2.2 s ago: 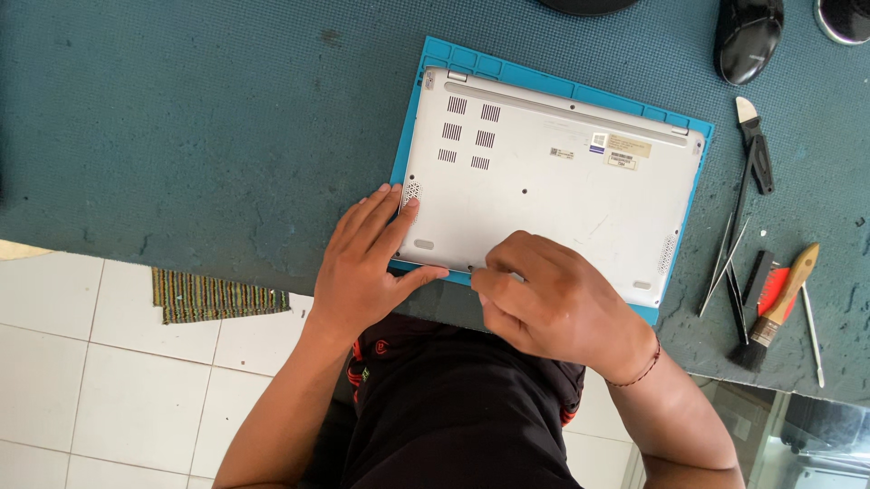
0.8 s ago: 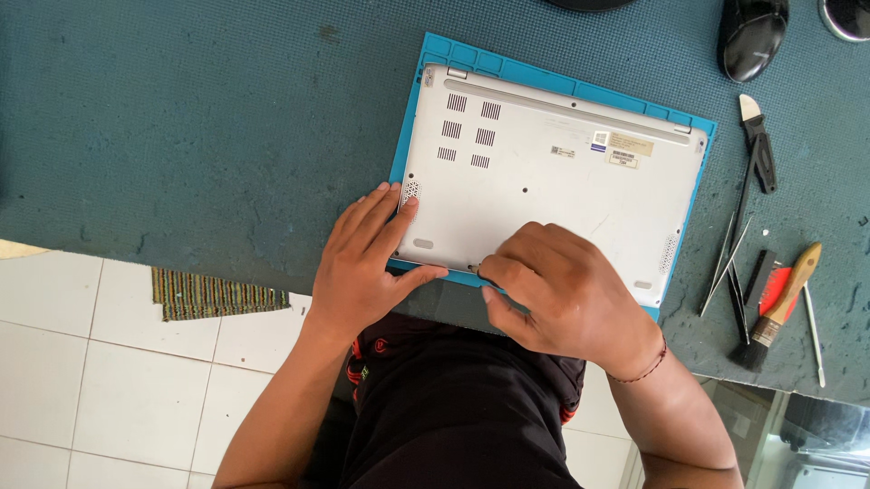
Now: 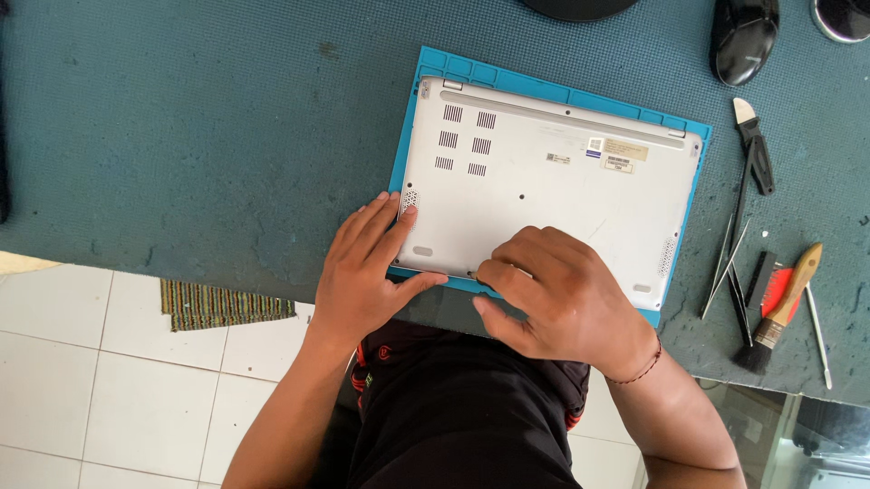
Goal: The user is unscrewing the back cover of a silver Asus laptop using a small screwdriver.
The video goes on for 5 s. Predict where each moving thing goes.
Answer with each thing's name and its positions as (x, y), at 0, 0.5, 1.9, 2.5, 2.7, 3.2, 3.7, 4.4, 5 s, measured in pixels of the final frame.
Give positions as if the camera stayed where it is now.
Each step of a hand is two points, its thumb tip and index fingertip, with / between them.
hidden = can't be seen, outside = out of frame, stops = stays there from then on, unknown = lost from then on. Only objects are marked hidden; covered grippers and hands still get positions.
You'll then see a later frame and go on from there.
small black and red screwdriver: (481, 277) (486, 280) (483, 279) (489, 288) (498, 285) (538, 255) (525, 263) (510, 268) (469, 248)
left hand: (450, 276)/(417, 208) (448, 276)/(417, 208) (448, 277)/(415, 208) (449, 277)/(415, 210) (449, 278)/(416, 210) (449, 286)/(434, 244) (455, 285)/(453, 279) (460, 283)/(458, 280) (419, 283)/(392, 220)
right hand: (475, 288)/(477, 278) (479, 283)/(482, 271) (488, 279)/(484, 276) (488, 293)/(477, 282) (488, 278)/(482, 273) (552, 239)/(558, 235) (537, 248)/(545, 249) (514, 252)/(524, 262) (458, 240)/(480, 233)

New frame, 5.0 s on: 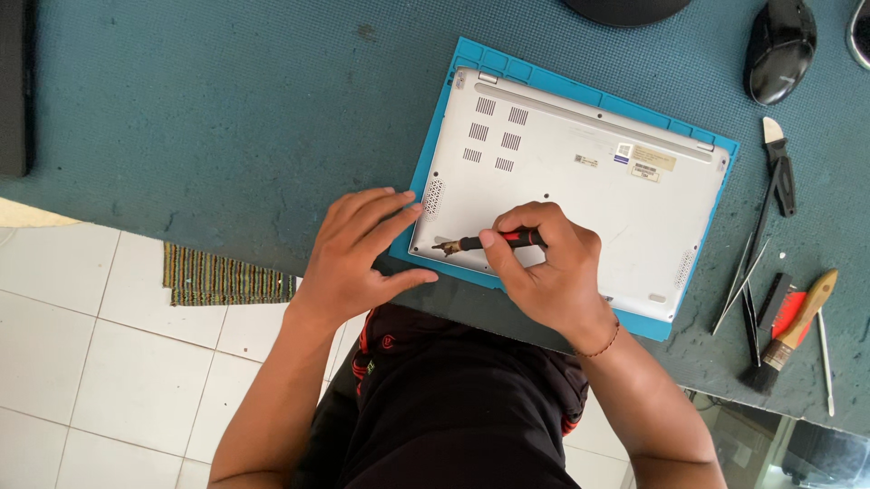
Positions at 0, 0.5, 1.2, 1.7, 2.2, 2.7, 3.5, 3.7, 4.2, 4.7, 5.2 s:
small black and red screwdriver: (495, 240) (436, 243) hidden hidden hidden hidden hidden hidden hidden hidden hidden
left hand: (440, 271)/(420, 206) (432, 265)/(422, 211) (429, 253)/(421, 211) (423, 253)/(418, 210) (427, 259)/(420, 212) (430, 259)/(418, 212) (427, 257)/(416, 214) stops
right hand: (484, 232)/(507, 227) (422, 232)/(425, 233) (409, 235)/(433, 249) (404, 250)/(427, 273) (403, 254)/(408, 255) (399, 248)/(396, 249) (401, 248)/(399, 247) (406, 245)/(408, 256) (402, 248)/(391, 253) (410, 247)/(396, 243) (409, 248)/(397, 245)

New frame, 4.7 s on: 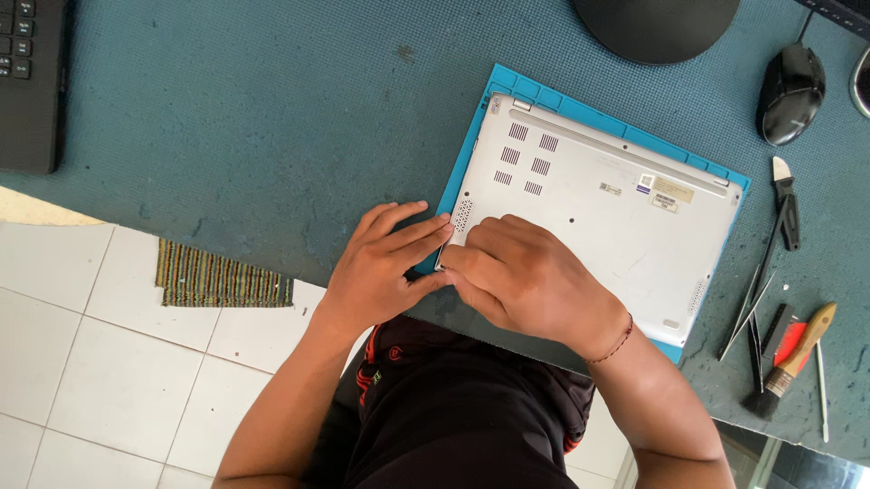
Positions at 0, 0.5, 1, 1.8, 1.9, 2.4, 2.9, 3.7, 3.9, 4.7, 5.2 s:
small black and red screwdriver: hidden hidden (462, 269) (465, 261) (463, 265) (461, 273) (455, 274) (452, 273) (451, 273) (498, 258) (610, 264)
left hand: (455, 276)/(449, 234) (451, 271)/(450, 232) (458, 277)/(451, 232) (455, 275)/(452, 232) (455, 276)/(451, 230) (455, 274)/(451, 232) (455, 274)/(450, 230) (454, 272)/(450, 232) (448, 271)/(449, 231) (455, 277)/(451, 232) (467, 286)/(446, 277)
right hand: (453, 268)/(439, 262) (450, 268)/(439, 265) (451, 266)/(448, 260) (455, 265)/(453, 244) (454, 267)/(449, 248) (452, 271)/(443, 263) (458, 272)/(442, 267) (449, 266)/(443, 267) (449, 275)/(441, 262) (487, 258)/(490, 235) (641, 243)/(645, 243)

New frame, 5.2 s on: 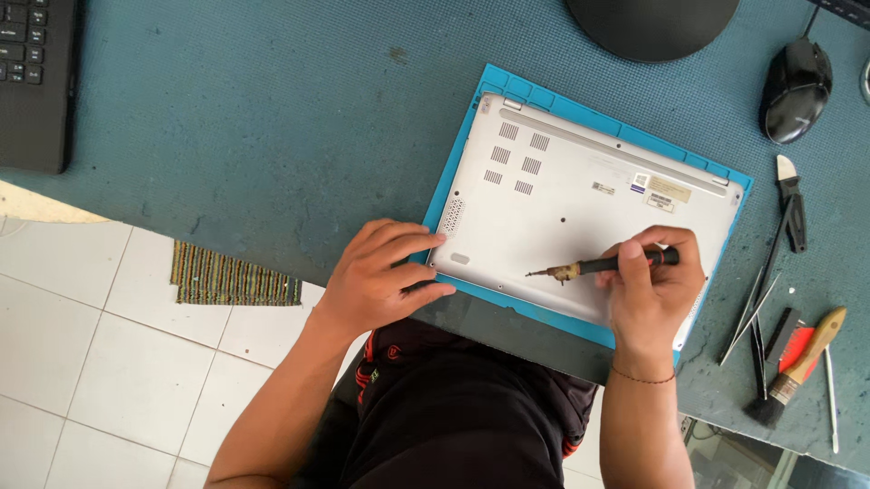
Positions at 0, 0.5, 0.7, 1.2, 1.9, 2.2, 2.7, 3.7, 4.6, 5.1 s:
small black and red screwdriver: (602, 265) (605, 277) (604, 276) (604, 276) (601, 278) (607, 283) (601, 281) (587, 286) (499, 170) (483, 184)
left hand: (455, 286)/(434, 276) (532, 287)/(536, 280) (540, 292)/(541, 281) (544, 291)/(545, 281) (575, 295)/(574, 288) (572, 301)/(567, 287) (558, 289)/(566, 271) (556, 295)/(556, 293) (483, 242)/(462, 177) (480, 239)/(461, 187)
right hand: (632, 243)/(638, 243) (640, 258)/(643, 262) (635, 258)/(639, 262) (634, 259)/(636, 264) (623, 262)/(628, 269) (625, 270)/(633, 274) (634, 264)/(630, 284) (588, 285)/(610, 279) (493, 173)/(501, 122) (471, 176)/(488, 174)

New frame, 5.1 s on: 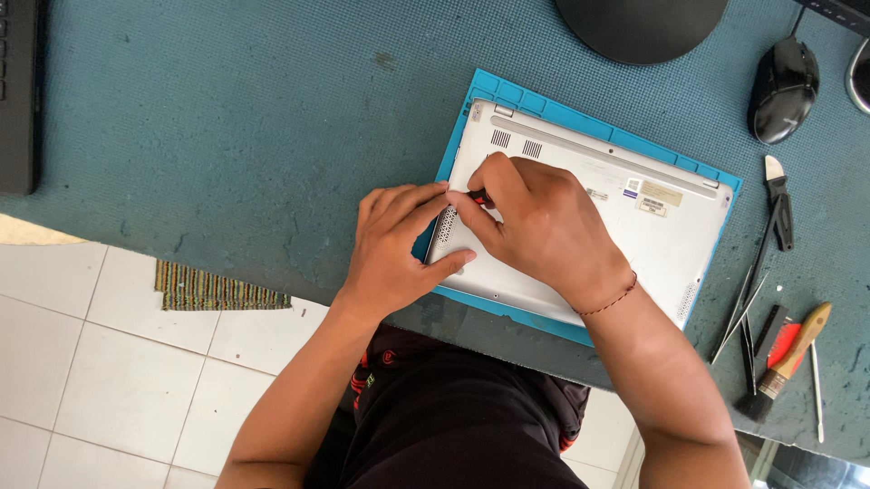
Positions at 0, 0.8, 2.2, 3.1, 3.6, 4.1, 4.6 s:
right hand: (465, 190)/(483, 188) (461, 207)/(474, 219) (466, 201)/(477, 208) (460, 184)/(470, 179) (453, 188)/(472, 195) (446, 187)/(471, 185) (461, 182)/(466, 181)

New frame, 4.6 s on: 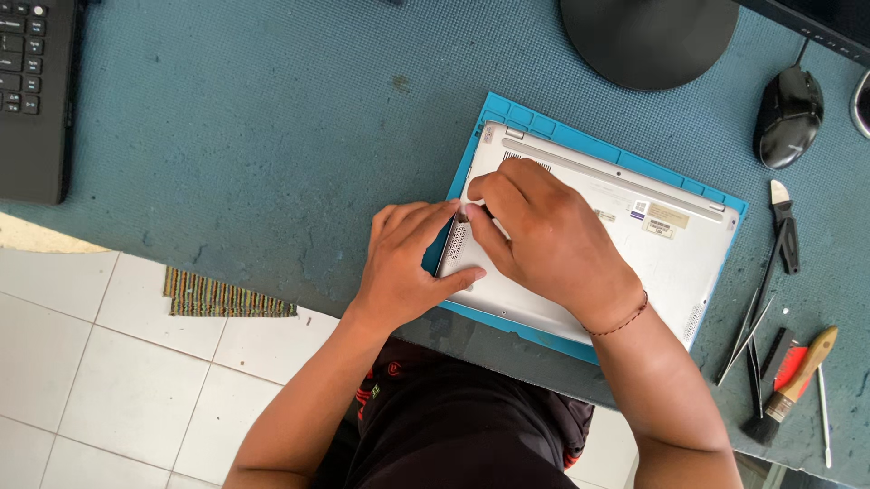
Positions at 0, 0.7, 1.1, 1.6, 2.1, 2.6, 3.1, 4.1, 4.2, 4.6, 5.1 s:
small black and red screwdriver: (477, 211) (479, 212) (474, 218) (476, 218) (475, 217) (473, 217) (473, 218) (526, 202) (558, 202) (624, 249) (627, 263)
left hand: (483, 272)/(459, 206) (484, 273)/(461, 207) (481, 271)/(464, 208) (484, 273)/(462, 207) (484, 272)/(465, 211) (482, 271)/(465, 209) (484, 271)/(464, 208) (486, 271)/(458, 209) (486, 272)/(458, 210) (484, 267)/(468, 220) (565, 284)/(571, 262)
right hand: (473, 204)/(478, 204) (466, 211)/(487, 206) (487, 218)/(467, 205) (489, 219)/(464, 202) (490, 223)/(448, 219) (488, 220)/(459, 206) (488, 216)/(454, 209) (525, 198)/(532, 186) (570, 191)/(594, 174) (653, 234)/(660, 233) (665, 245)/(664, 250)

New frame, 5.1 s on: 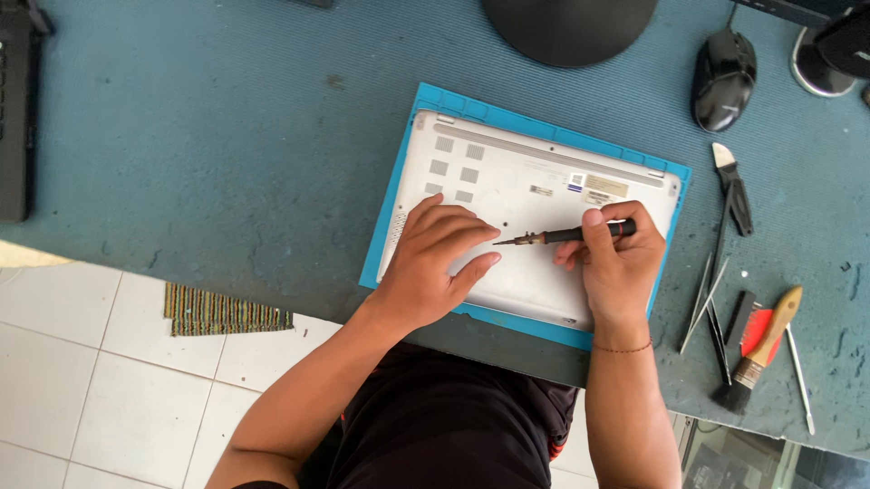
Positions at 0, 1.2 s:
left hand: (497, 257)/(499, 235) (521, 247)/(534, 232)

